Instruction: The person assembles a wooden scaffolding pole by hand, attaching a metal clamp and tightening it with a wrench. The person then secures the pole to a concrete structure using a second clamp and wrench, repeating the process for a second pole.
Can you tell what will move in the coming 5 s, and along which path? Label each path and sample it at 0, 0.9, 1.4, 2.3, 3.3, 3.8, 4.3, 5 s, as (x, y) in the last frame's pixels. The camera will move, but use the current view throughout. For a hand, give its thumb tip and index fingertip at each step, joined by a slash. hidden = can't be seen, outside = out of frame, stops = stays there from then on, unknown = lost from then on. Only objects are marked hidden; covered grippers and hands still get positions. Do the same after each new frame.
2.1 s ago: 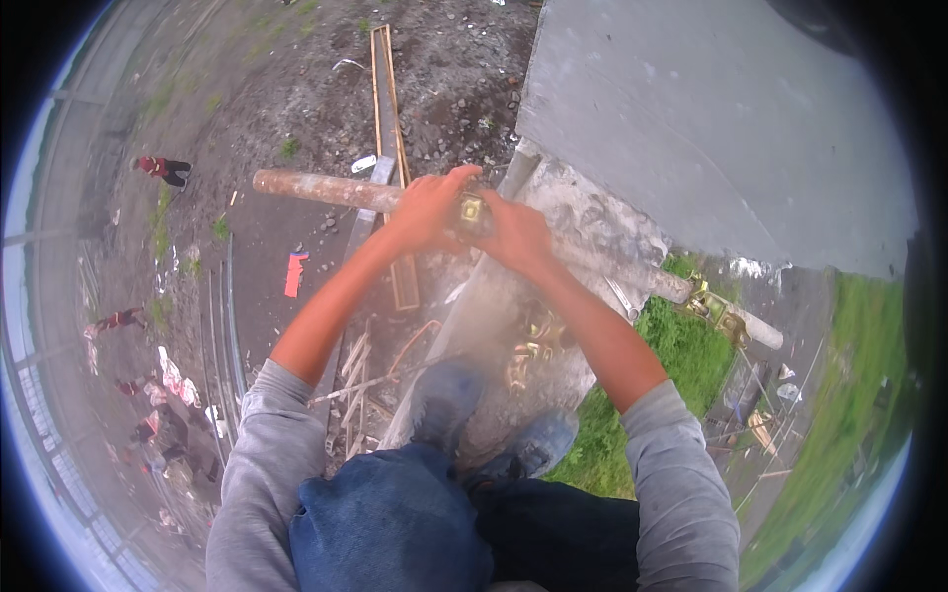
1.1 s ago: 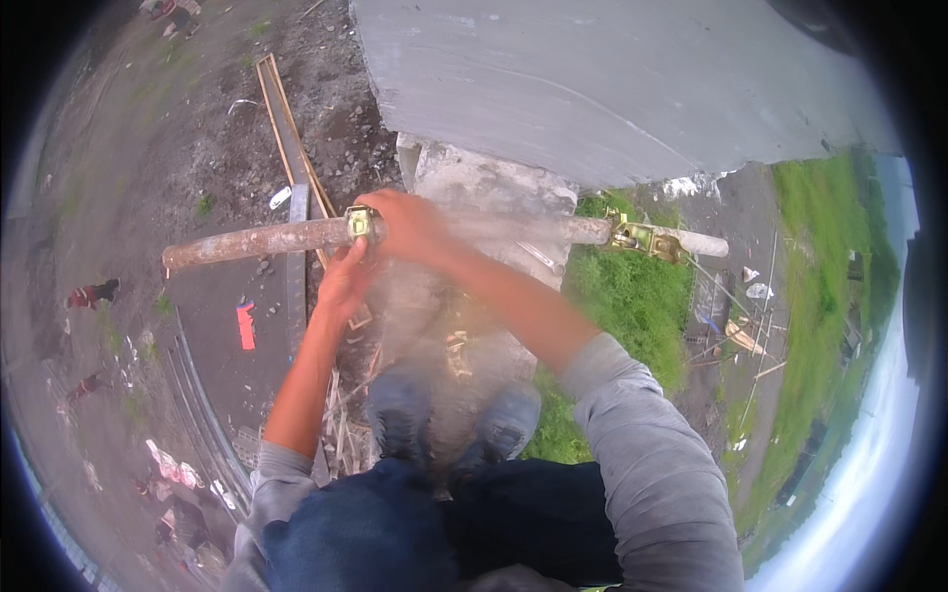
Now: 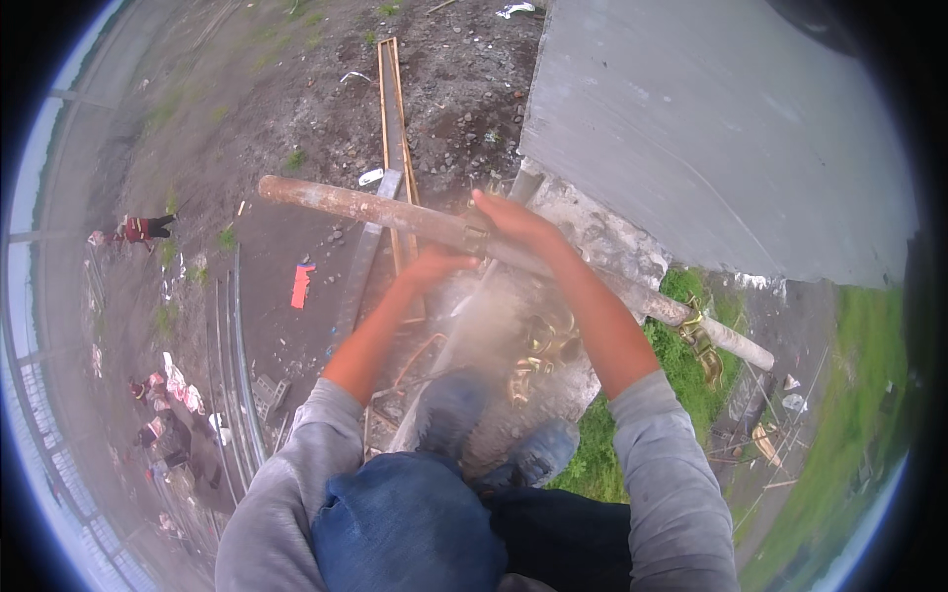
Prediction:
long rusty scaffolding pole: (521, 255) (518, 260) (518, 250) (520, 246) (544, 255) stops
dull brass scaffold clamp: (474, 234) (476, 227) (484, 201) (482, 233) (485, 226) (479, 227) stops
shiny gold scaffold clamp: (699, 334) (681, 349) (704, 328) (706, 327) (673, 362) stops
left hand: (475, 263)/(467, 220) (431, 222)/(449, 208) (450, 205)/(451, 209) (436, 214)/(452, 233) (455, 221)/(463, 219) (458, 215)/(469, 215) (462, 214)/(475, 218) (453, 198)/(476, 204)
right hand: (470, 190)/(470, 209) (476, 197)/(476, 205) (475, 202)/(476, 181) (470, 248)/(487, 212) (500, 193)/(498, 190) (471, 211)/(476, 197) (486, 188)/(486, 201) (488, 196)/(484, 194)

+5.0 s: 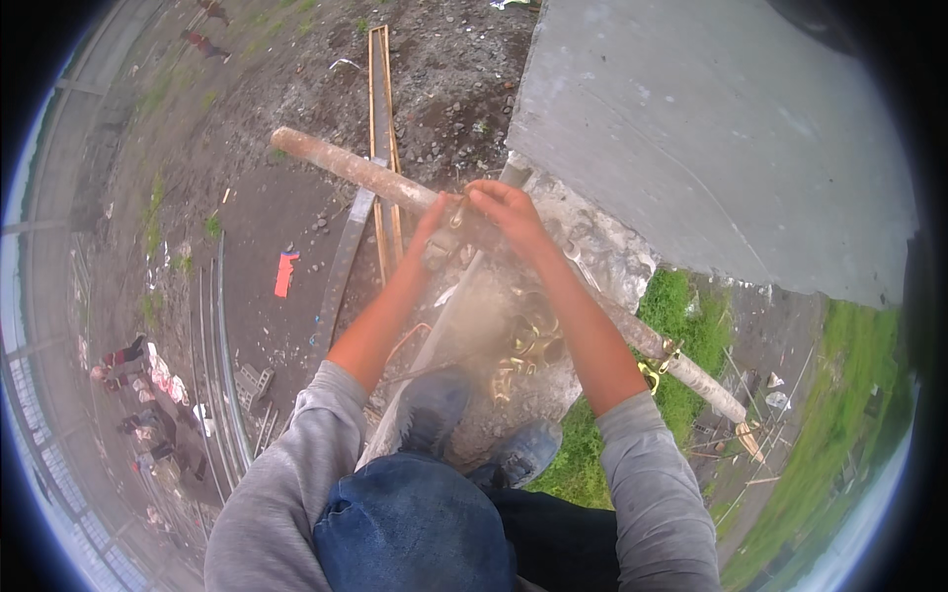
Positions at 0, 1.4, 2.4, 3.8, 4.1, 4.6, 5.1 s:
long rusty scaffolding pole: (526, 252) (539, 261) (571, 278) (564, 276) (547, 257) stops
dull brass scaffold clamp: (459, 218) (439, 218) (427, 200) (436, 198) (457, 181) (463, 180) (453, 194)
shiny gold scaffold clamp: (659, 364) (663, 356) (635, 343) (663, 367) (668, 365) stops
gold scaffold clamp: (507, 377) (513, 367) (827, 219) hidden hidden hidden hidden
left hand: (437, 191)/(461, 198) (449, 172)/(462, 191) (437, 160)/(453, 183) (441, 157)/(459, 182) (450, 154)/(469, 173) (445, 166)/(464, 167) (441, 181)/(461, 176)
right hand: (473, 191)/(469, 188) (543, 384)/(550, 361) (829, 233)/(823, 235) (670, 388)/(684, 348) (664, 359)/(679, 348) (671, 356)/(681, 348) (674, 353)/(684, 345)

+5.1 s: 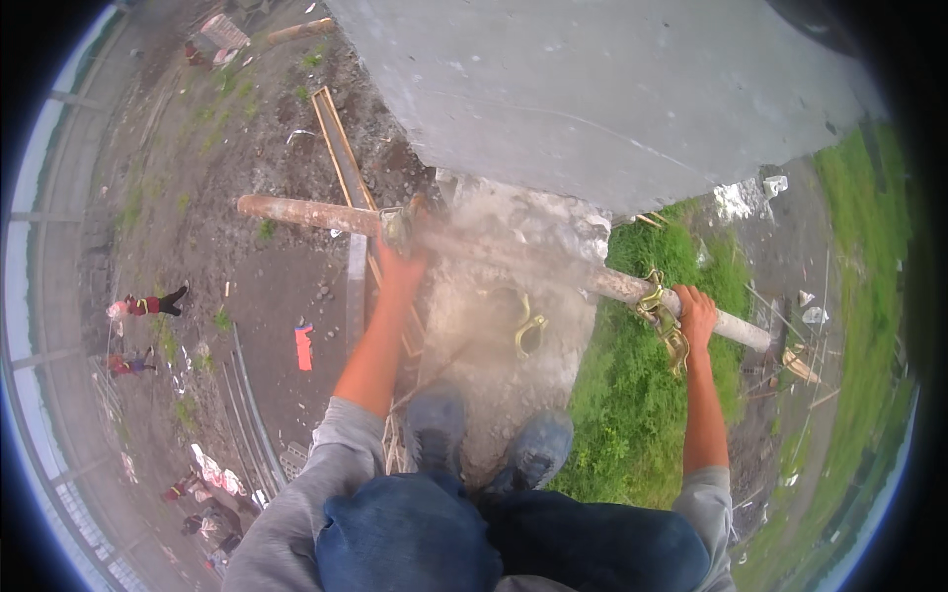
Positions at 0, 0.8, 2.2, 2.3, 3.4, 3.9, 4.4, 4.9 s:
long rusty scaffolding pole: (504, 255) (539, 222) (545, 212) (545, 213) (547, 215) (531, 212) (505, 205) (501, 205)
dull brass scaffold clamp: (400, 225) (392, 188) (380, 168) (380, 170) (385, 174) (389, 176) (412, 173) (409, 170)
shiny gold scaffold clamp: (662, 314) (667, 247) (649, 231) (647, 232) (653, 237) (658, 238) (663, 244) (664, 246)
left hand: (386, 217)/(403, 207) (379, 177)/(395, 170) (368, 156)/(386, 144) (369, 156)/(388, 144) (372, 164)/(390, 155) (375, 167)/(389, 159) (392, 165)/(405, 165) (396, 172)/(411, 166)
right hand: (668, 302)/(675, 291) (680, 269)/(679, 252) (662, 265)/(669, 239) (663, 265)/(668, 240) (667, 225)/(673, 222) (655, 249)/(655, 248) (610, 264)/(632, 265) (436, 214)/(416, 189)

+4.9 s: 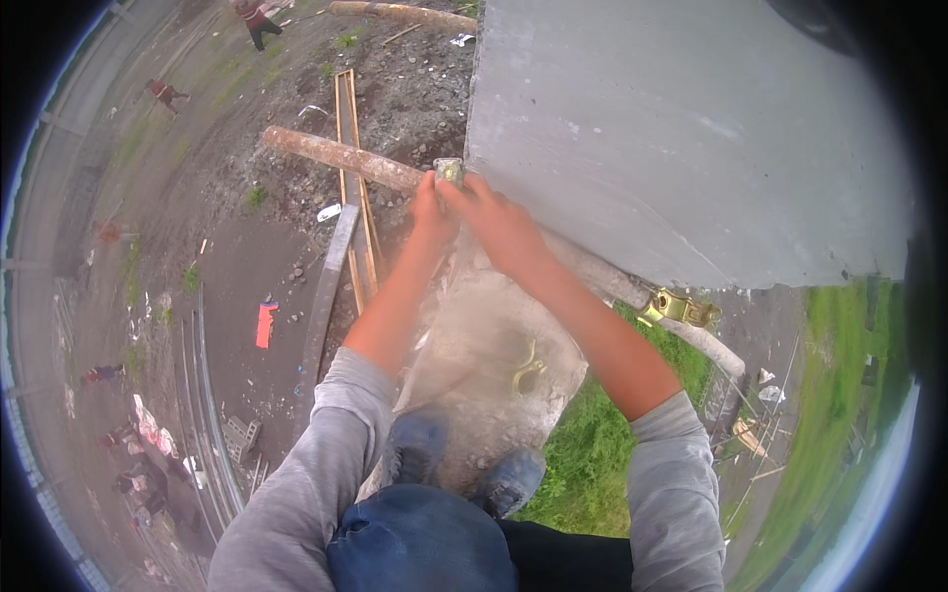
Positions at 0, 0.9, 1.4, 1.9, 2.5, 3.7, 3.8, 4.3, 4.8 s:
long rusty scaffolding pole: (530, 234) (521, 226) (518, 229) (519, 224) (522, 228) (510, 223) (508, 221) (513, 223) (517, 231)
dull brass scaffold clamp: (449, 175) (443, 182) (451, 187) (445, 182) (442, 182) (447, 177) (446, 179) (455, 178) (438, 195)
shiny gold scaffold clamp: (675, 309) (676, 307) (690, 306) (696, 305) (675, 306) (676, 308) (678, 308) (677, 310) (668, 306)
right hand: (473, 227)/(462, 196) (436, 192)/(435, 169) (430, 160)/(433, 160) (438, 163)/(423, 151) (550, 256)/(522, 218) (544, 249)/(524, 220) (543, 249)/(525, 220) (538, 253)/(525, 223) (597, 292)/(593, 275)

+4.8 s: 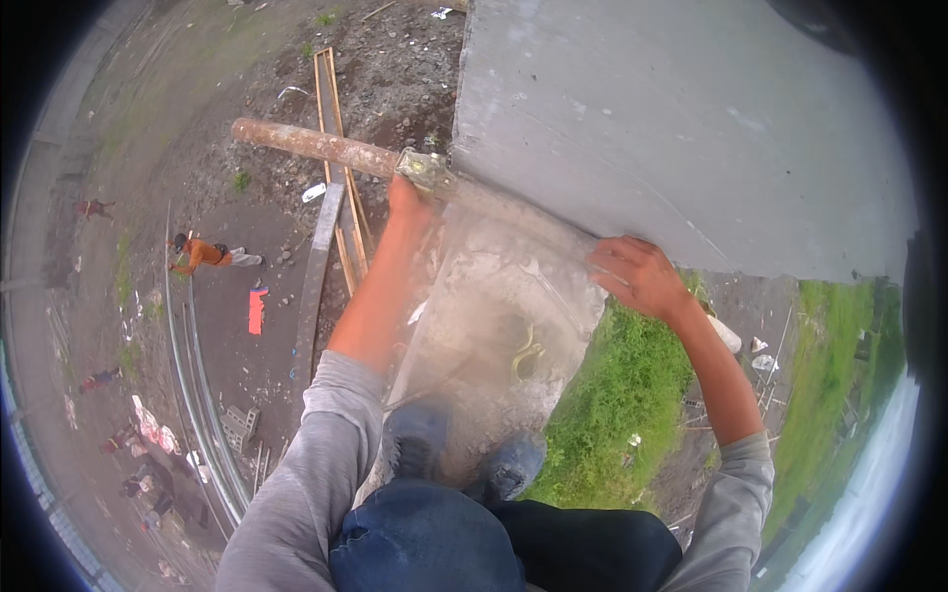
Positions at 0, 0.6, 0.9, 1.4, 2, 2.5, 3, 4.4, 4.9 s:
long rusty scaffolding pole: (511, 210) (513, 217) (495, 201) (474, 194) (477, 200) (471, 209) (493, 236) (475, 227) (473, 222)
dull brass scaffold clamp: (425, 173) (406, 178) (420, 185) (424, 198) (422, 203) (423, 213) (409, 229) (418, 221) (418, 220)
shiny gold scaffold clamp: (669, 287) (657, 281) (665, 268) (658, 277) (657, 276) (651, 276) (654, 287) (648, 284) (645, 283)
left hand: (403, 159)/(417, 153) (397, 160)/(403, 158) (413, 164)/(416, 157) (408, 180)/(414, 170) (407, 181)/(410, 168) (409, 205)/(416, 193) (408, 244)/(406, 202) (416, 241)/(412, 203) (417, 238)/(415, 199)
right hand: (597, 275)/(592, 256) (652, 281)/(655, 269) (488, 213)/(489, 174) (429, 184)/(435, 156) (422, 202)/(437, 192) (417, 217)/(437, 178) (415, 249)/(424, 201) (412, 195)/(414, 203) (412, 194)/(415, 202)

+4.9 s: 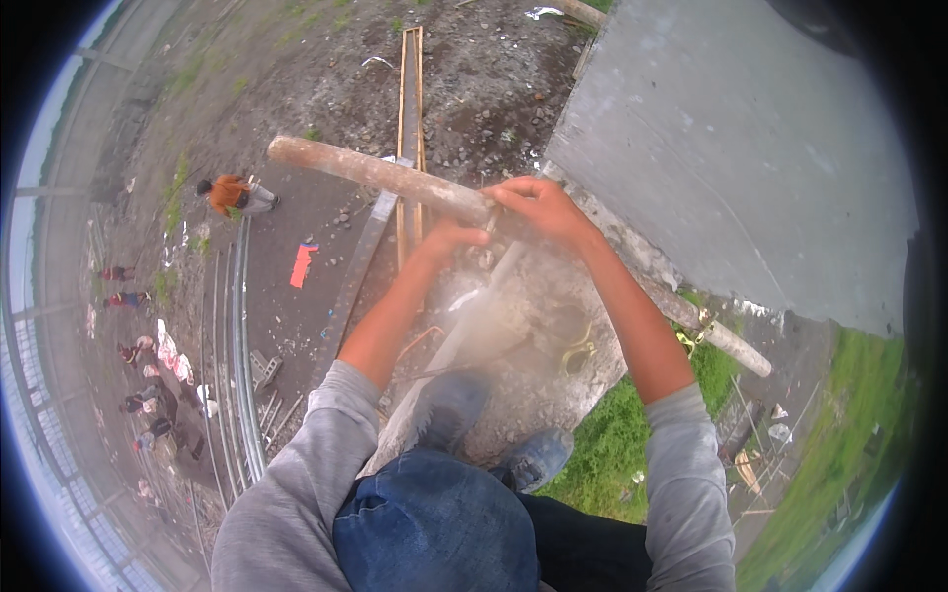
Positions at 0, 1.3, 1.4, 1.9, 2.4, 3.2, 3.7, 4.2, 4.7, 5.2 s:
long rusty scaffolding pole: (545, 234) (541, 233) (540, 234) (543, 239) (543, 242) (544, 242) (547, 245) (542, 246) (566, 257) (554, 252)
left hand: (488, 236)/(491, 197) (487, 243)/(493, 199) (486, 244)/(491, 205) (484, 243)/(486, 203) (481, 242)/(484, 203) (480, 245)/(485, 204) (477, 245)/(484, 202) (476, 242)/(478, 204) (466, 243)/(475, 211) (471, 239)/(482, 203)
right hand: (493, 194)/(493, 202) (492, 196)/(496, 204) (488, 200)/(500, 208) (490, 202)/(494, 207) (483, 204)/(493, 212) (486, 200)/(483, 202) (490, 203)/(481, 203) (484, 207)/(484, 212) (491, 203)/(524, 215) (610, 334)/(616, 326)

